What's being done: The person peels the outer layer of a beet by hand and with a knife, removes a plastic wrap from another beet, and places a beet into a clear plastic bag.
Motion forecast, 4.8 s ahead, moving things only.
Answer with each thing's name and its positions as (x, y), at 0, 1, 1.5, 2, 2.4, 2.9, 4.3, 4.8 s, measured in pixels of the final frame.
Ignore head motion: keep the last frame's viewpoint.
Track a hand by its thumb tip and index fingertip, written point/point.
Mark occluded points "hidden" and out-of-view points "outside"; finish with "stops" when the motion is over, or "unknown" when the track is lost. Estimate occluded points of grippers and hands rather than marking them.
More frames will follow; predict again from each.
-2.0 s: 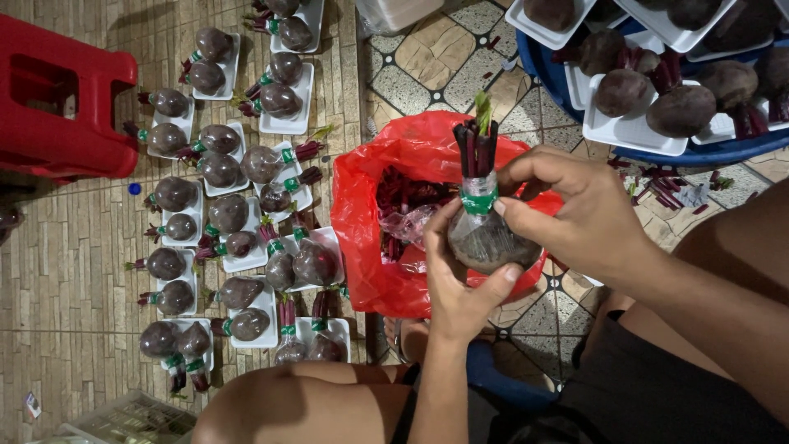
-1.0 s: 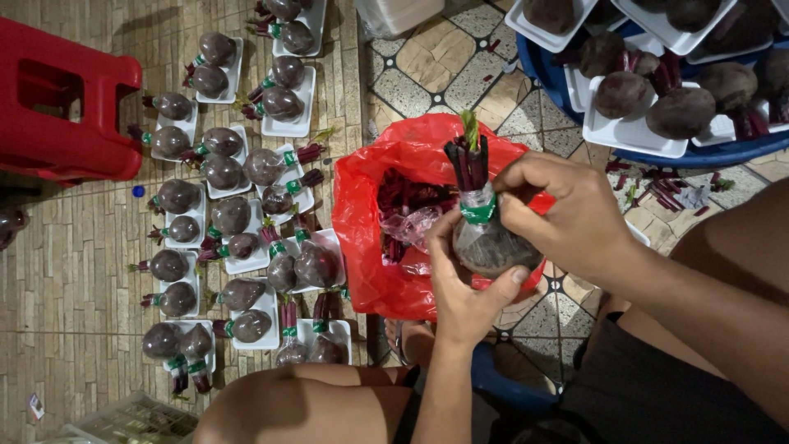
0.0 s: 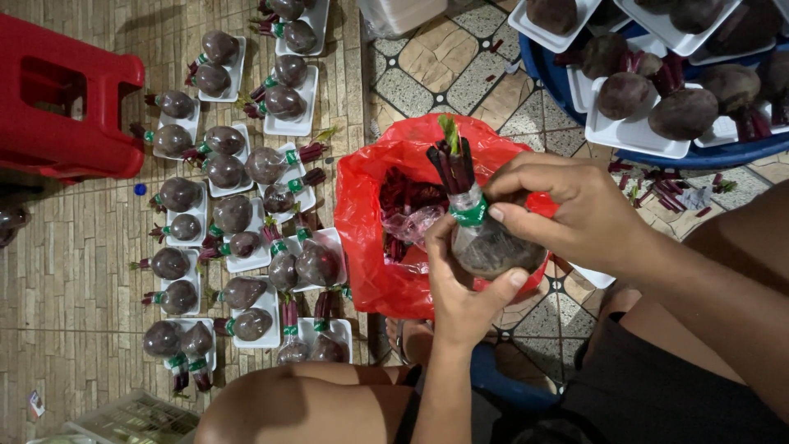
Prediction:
green tape strip: (470, 213) (478, 213) (468, 207) (481, 212) (486, 209) (477, 203) (476, 205) (489, 205)
left hand: (518, 274)/(461, 217) (524, 272)/(465, 215) (518, 257)/(447, 210) (525, 248)/(447, 209) (532, 252)/(459, 209) (518, 263)/(466, 211) (515, 266)/(465, 212) (518, 279)/(473, 215)
right hand: (497, 208)/(487, 204) (506, 203)/(498, 203) (505, 211)/(498, 206) (507, 209)/(510, 211) (518, 207)/(517, 209) (513, 204)/(506, 212) (499, 206)/(496, 199) (523, 191)/(527, 199)

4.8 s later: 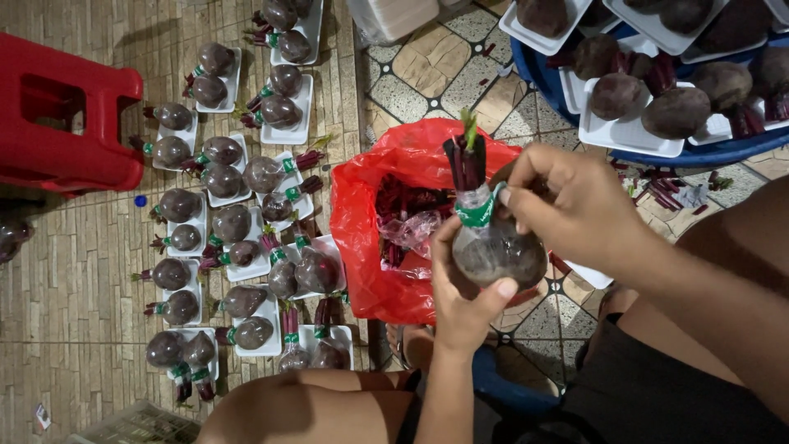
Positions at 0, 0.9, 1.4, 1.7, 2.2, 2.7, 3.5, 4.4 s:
beet with trimmed stalks: (496, 249) (502, 283) (477, 254) (464, 250) (475, 278) (463, 257) (416, 255) (413, 265)
green tape strip: (480, 211) (530, 234) (505, 217) (501, 212) (524, 201) (568, 110) (622, 64) hidden
clear plastic wrap: (492, 243) (506, 277) (478, 248) (465, 244) (477, 271) (466, 247) (424, 234) (413, 244)
left hand: (509, 284)/(465, 221) (509, 326)/(505, 247) (479, 279)/(466, 219) (457, 265)/(450, 216) (462, 302)/(471, 236) (453, 265)/(452, 221) (384, 235)/(431, 221) (376, 274)/(401, 233)
right hand: (513, 196)/(517, 204) (528, 203)/(544, 210) (554, 220)/(555, 230) (567, 230)/(584, 245) (576, 130)/(576, 138) (650, 32)/(649, 35) outside (510, 189)/(479, 207)

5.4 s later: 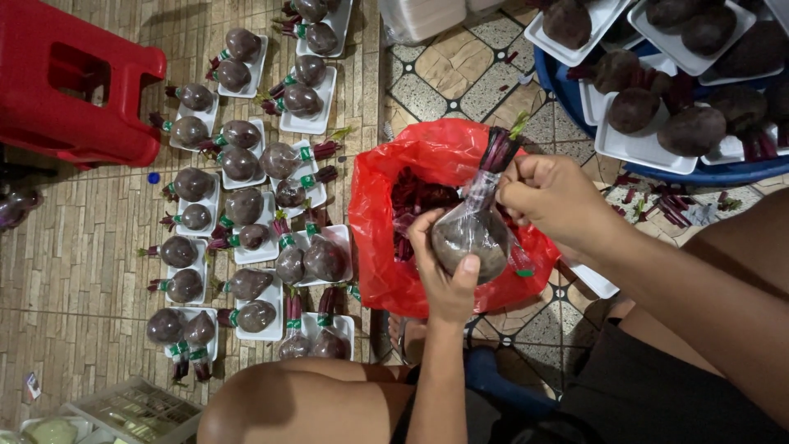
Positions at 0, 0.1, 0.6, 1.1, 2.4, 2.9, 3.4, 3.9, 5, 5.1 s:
beet with trimmed stalks: (470, 241) (468, 239) (463, 235) (474, 235) (459, 224) (456, 226) (463, 225) (466, 226) (464, 235) (457, 232)
clear plastic wrap: (473, 224) (473, 222) (467, 218) (483, 218) (472, 207) (464, 210) (473, 212) (473, 213) (491, 222) (487, 222)
left hand: (484, 257)/(448, 212) (486, 255)/(444, 214) (484, 248)/(439, 212) (502, 261)/(450, 213) (488, 243)/(432, 208) (492, 233)/(437, 213) (494, 233)/(450, 213) (493, 241)/(454, 213) (490, 257)/(451, 207) (488, 252)/(444, 207)
right hand: (500, 196)/(503, 199) (501, 196)/(502, 200) (502, 190)/(503, 199) (512, 181)/(511, 177) (518, 187)/(514, 172) (493, 223)/(486, 218) (517, 198)/(512, 185) (504, 182)/(512, 182) (556, 166)/(552, 175) (560, 202)/(556, 212)

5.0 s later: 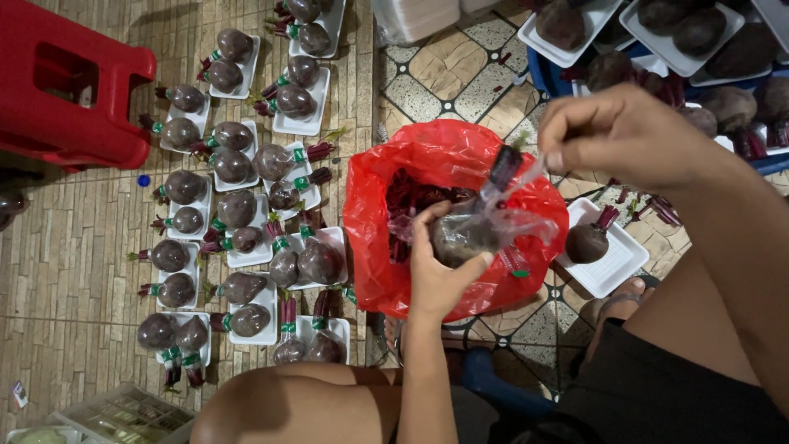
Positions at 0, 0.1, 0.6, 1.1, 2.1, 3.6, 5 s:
beet with trimmed stalks: (462, 236) (456, 233) (454, 229) (454, 227) (457, 227) (459, 226) (427, 219)
clear plastic wrap: (489, 222) (485, 222) (476, 217) (472, 216) (476, 217) (476, 210) (438, 221)
left hand: (489, 258)/(448, 208) (487, 252)/(442, 207) (485, 246)/(432, 209) (490, 246)/(433, 208) (492, 250)/(437, 211) (486, 250)/(430, 204) (459, 234)/(398, 202)
right hand: (554, 165)/(550, 174) (559, 202)/(556, 212) (513, 196)/(511, 198) (495, 195)/(493, 196) (501, 190)/(503, 195) (544, 154)/(536, 148) (489, 246)/(481, 230)

